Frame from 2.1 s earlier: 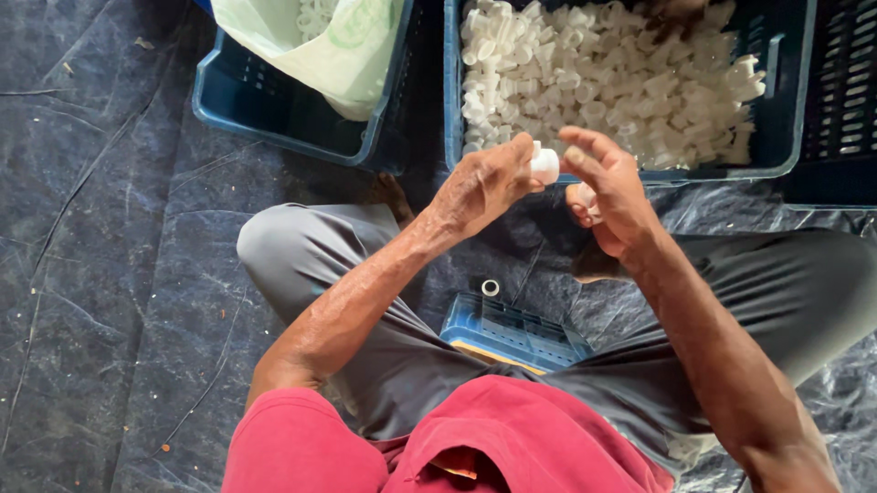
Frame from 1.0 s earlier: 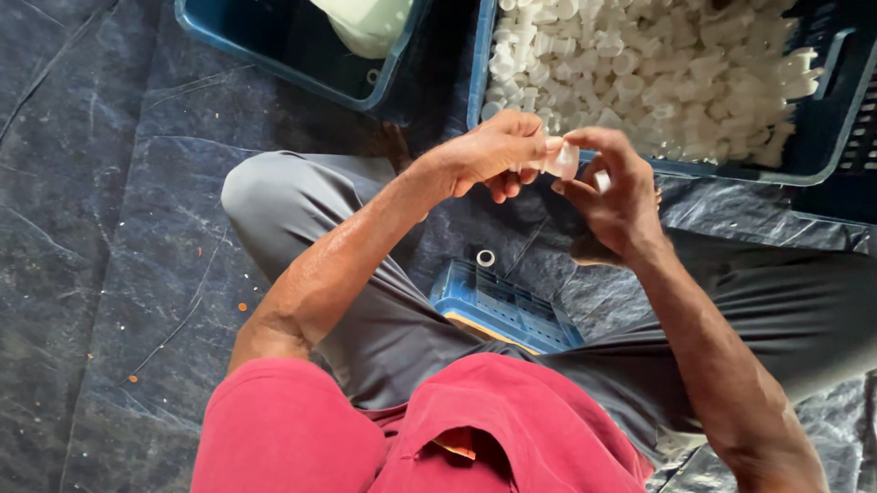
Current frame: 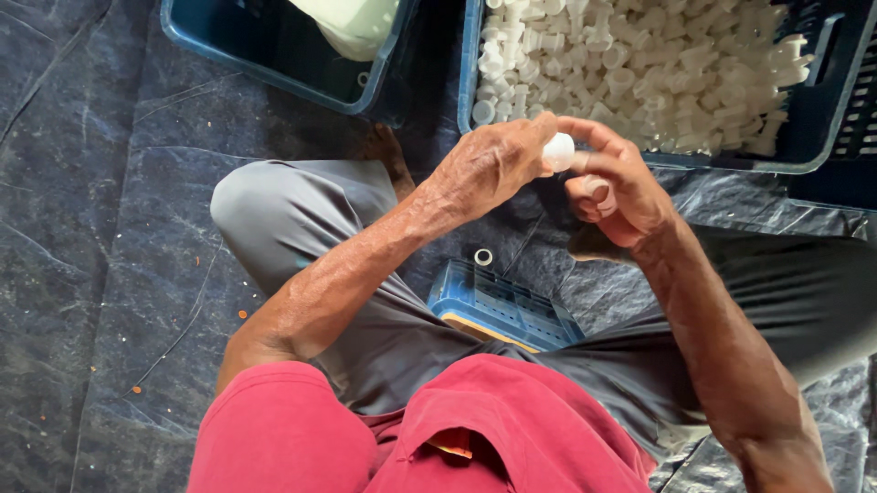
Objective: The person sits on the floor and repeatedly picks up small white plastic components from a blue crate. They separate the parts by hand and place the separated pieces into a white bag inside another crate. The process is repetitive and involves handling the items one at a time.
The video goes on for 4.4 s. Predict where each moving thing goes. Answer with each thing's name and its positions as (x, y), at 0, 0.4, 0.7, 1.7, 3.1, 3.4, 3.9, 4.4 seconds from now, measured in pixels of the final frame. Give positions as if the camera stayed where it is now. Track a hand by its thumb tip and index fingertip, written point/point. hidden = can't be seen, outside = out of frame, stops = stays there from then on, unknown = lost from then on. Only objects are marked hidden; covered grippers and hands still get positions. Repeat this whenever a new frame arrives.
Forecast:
white plastic tap body: (556, 152) (532, 135) (502, 72) outside hidden hidden hidden hidden
small white plastic ring: (484, 256) (484, 256) (484, 256) (455, 201) hidden hidden hidden hidden
left hand: (553, 166)/(541, 138) (531, 135)/(509, 123) (460, 85)/(477, 58) outside (509, 26)/outside outside outside (596, 57)/(582, 7)
right hand: (576, 158)/(558, 136) (574, 170)/(567, 149) (505, 248)/(513, 235) (457, 202)/(447, 201) (848, 98)/outside (567, 114)/(573, 75) (491, 75)/(492, 25) (621, 129)/(597, 53)

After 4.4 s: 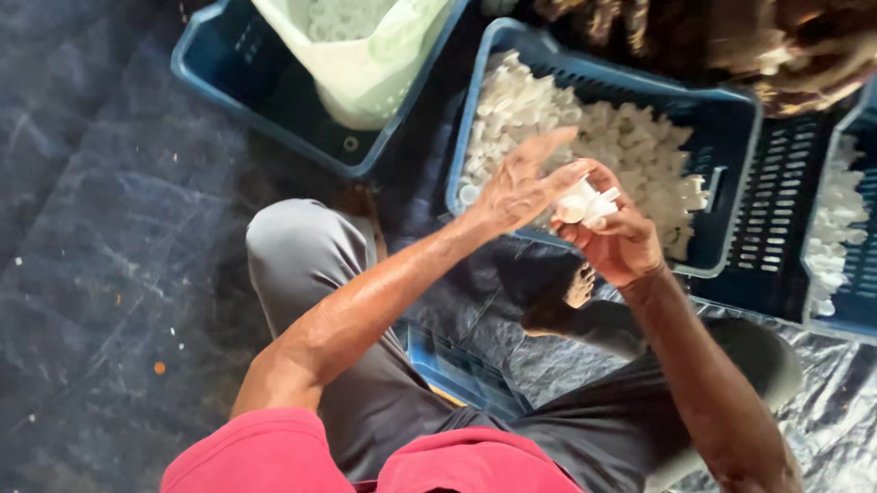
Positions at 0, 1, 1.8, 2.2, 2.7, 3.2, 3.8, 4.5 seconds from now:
white plastic tap body: (586, 204) (590, 184) (576, 184) (580, 186) (583, 189) (584, 189) (555, 188) (554, 148)
white plastic tap body: hidden hidden hidden hidden hidden hidden (515, 214) (540, 191)
bunch of white plastic rings: hidden hidden hidden hidden hidden hidden (592, 195) (548, 248)
left hand: (582, 169)/(571, 131) (586, 193)/(577, 170) (577, 182)/(553, 176) (579, 186)/(558, 175) (577, 182)/(555, 179) (580, 185)/(555, 173) (542, 170)/(542, 195) (531, 156)/(533, 157)
right hand: (596, 225)/(577, 165) (611, 187)/(594, 171) (586, 192)/(574, 181) (596, 189)/(576, 183) (579, 209)/(598, 164) (608, 187)/(574, 185) (576, 207)/(591, 168) (542, 206)/(533, 207)

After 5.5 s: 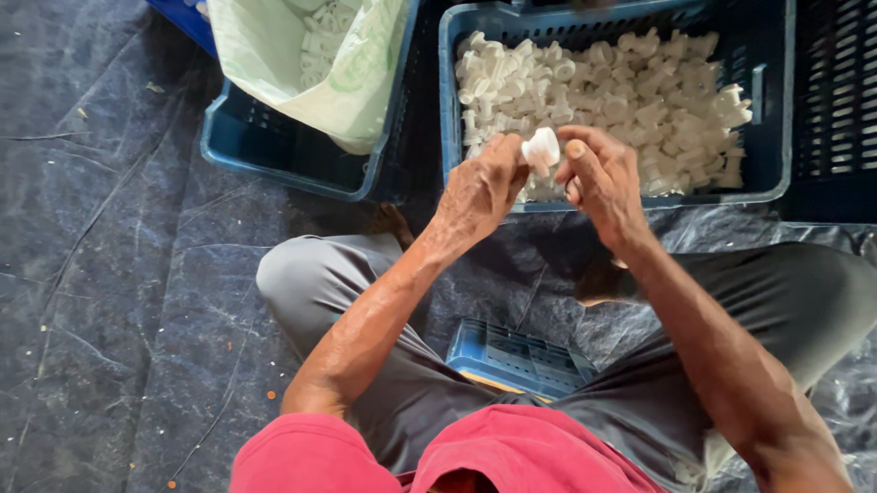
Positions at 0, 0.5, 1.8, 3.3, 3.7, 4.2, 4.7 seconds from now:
white plastic tap body: (540, 151) (546, 174) (546, 178) hidden hidden hidden hidden
bunch of white plastic rings: (574, 189) (586, 188) (592, 210) outside (826, 148) (799, 150) (746, 145)
left hand: (522, 168)/(513, 159) (530, 191)/(518, 183) (531, 190)/(515, 183) (557, 137)/(551, 130) (529, 178)/(550, 147) (497, 137)/(500, 125) (500, 86)/(506, 46)
right hand: (561, 151)/(553, 147) (572, 190)/(555, 149) (564, 167)/(557, 161) outside (867, 93)/(829, 121) (831, 93)/(801, 117) (757, 99)/(759, 103)

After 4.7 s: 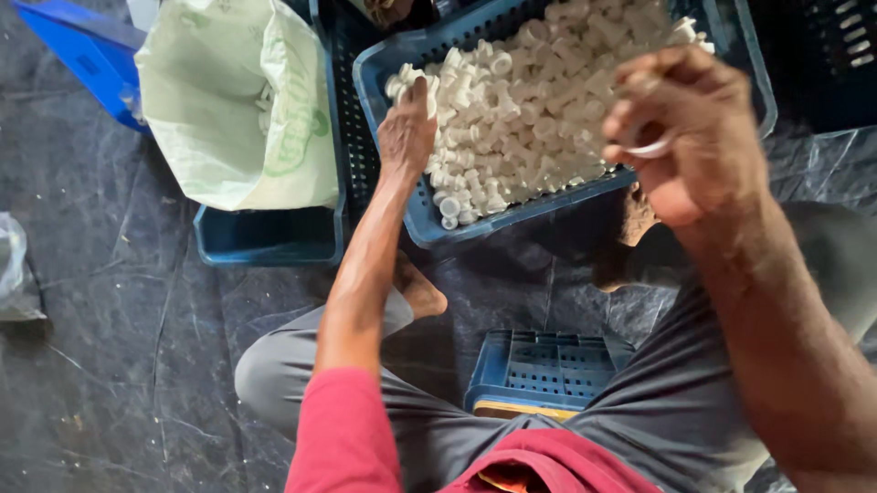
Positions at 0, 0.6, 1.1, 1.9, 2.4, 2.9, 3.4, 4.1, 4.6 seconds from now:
bunch of white plastic rings: (650, 140) (515, 233) (499, 243) (505, 222) (506, 227) (504, 226) (506, 221) (491, 230) (487, 212)
white plastic tap body: (422, 93) (456, 220) (464, 217) (469, 217) (472, 219) (464, 217) (463, 214) (457, 230) (462, 215)
left hand: (433, 111)/(423, 74) (468, 239)/(440, 218) (464, 241)/(444, 226) (468, 238)/(451, 218) (470, 246)/(452, 228) (466, 239)/(444, 228) (465, 238)/(442, 229) (439, 215)/(457, 235) (450, 217)/(458, 231)
right hand: (643, 87)/(648, 90) (495, 188)/(475, 194) (498, 190)/(471, 212) (484, 171)/(463, 197) (477, 189)/(475, 198) (485, 207)/(478, 198) (490, 211)/(484, 192) (466, 229)/(456, 209) (468, 230)/(458, 199)

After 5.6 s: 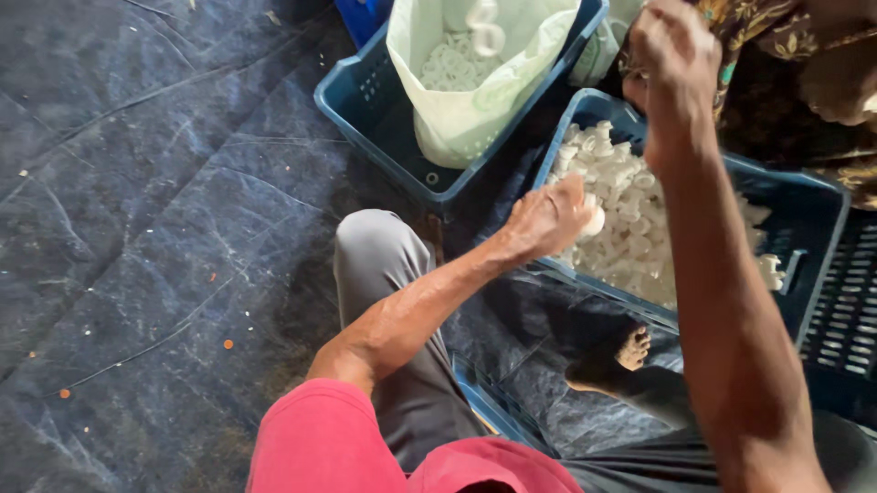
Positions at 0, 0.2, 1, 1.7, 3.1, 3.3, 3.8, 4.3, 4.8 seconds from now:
left hand: (586, 208)/(571, 202) (593, 218)/(585, 200) (618, 194)/(611, 171) (601, 162)/(597, 167) (638, 233)/(616, 241) (644, 252)/(621, 251) (647, 267)/(629, 260) (639, 258)/(620, 254) (640, 256)/(625, 252)
right hand: (642, 38)/(645, 21) (619, 209)/(605, 213) (693, 265)/(686, 262) (599, 228)/(606, 231) (636, 263)/(629, 259) (647, 251)/(621, 267) (649, 250)/(618, 266) (634, 267)/(620, 264) (659, 270)/(643, 256)

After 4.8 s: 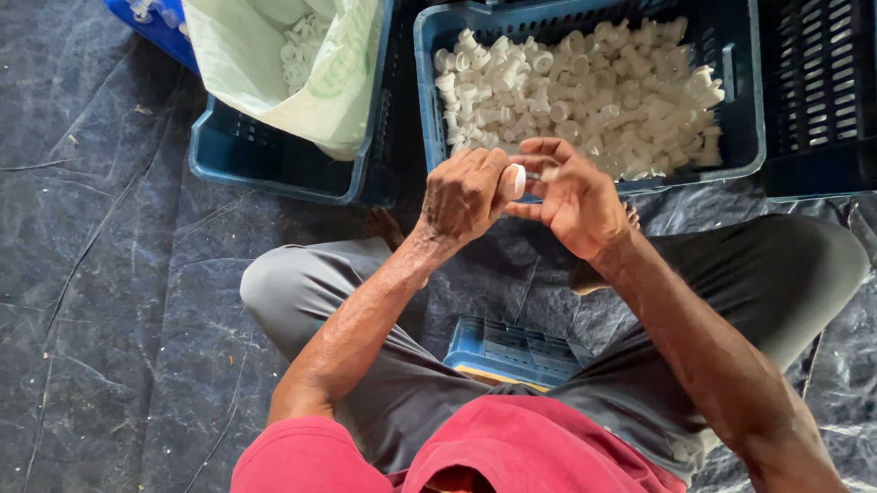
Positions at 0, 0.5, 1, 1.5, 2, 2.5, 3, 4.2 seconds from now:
white plastic tap body: (513, 181) (513, 183) (533, 179) hidden hidden hidden hidden hidden
white threaded plastic ring: hidden (531, 189) (597, 175) (667, 159) hidden hidden hidden hidden
white plastic tap body: hidden hidden hidden hidden hidden hidden (517, 166) (524, 183)
left hand: (516, 168)/(501, 171) (512, 166)/(495, 176) (516, 174)/(506, 128) (486, 147)/(480, 126) (395, 91)/(411, 89) (405, 86)/(426, 92) (506, 141)/(505, 155) (512, 186)/(515, 136)
right hand: (547, 168)/(532, 160) (547, 161)/(521, 166) (561, 172)/(557, 177) (671, 121)/(674, 101) (483, 191)/(473, 170) (491, 170)/(497, 155) (523, 175)/(528, 148) (529, 160)/(526, 182)

